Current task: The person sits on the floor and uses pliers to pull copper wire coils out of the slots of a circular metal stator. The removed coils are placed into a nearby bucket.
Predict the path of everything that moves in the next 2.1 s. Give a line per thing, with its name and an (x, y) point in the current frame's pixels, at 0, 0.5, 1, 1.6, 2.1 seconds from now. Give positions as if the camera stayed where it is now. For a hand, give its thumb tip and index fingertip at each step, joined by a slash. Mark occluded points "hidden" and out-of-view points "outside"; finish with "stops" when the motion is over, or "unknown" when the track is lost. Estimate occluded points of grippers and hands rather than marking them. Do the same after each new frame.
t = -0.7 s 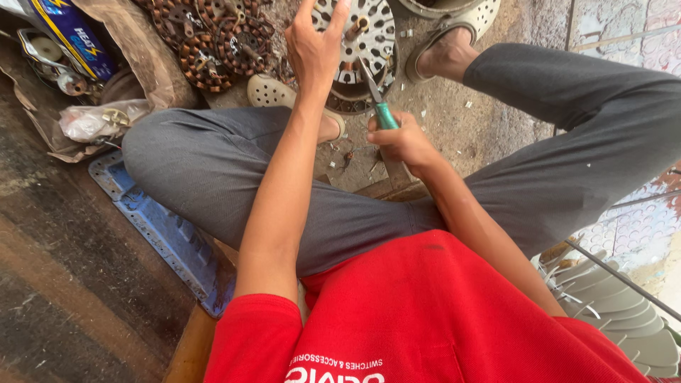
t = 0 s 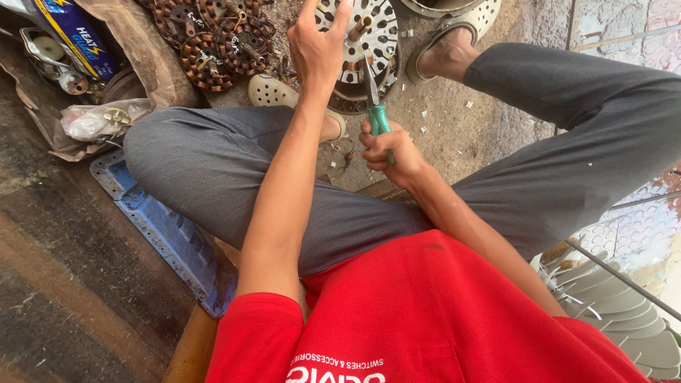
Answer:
right hand: (375, 151)/(371, 131) (371, 146)/(351, 128) (375, 146)/(381, 108) (385, 159)/(368, 121) (383, 153)/(359, 117)

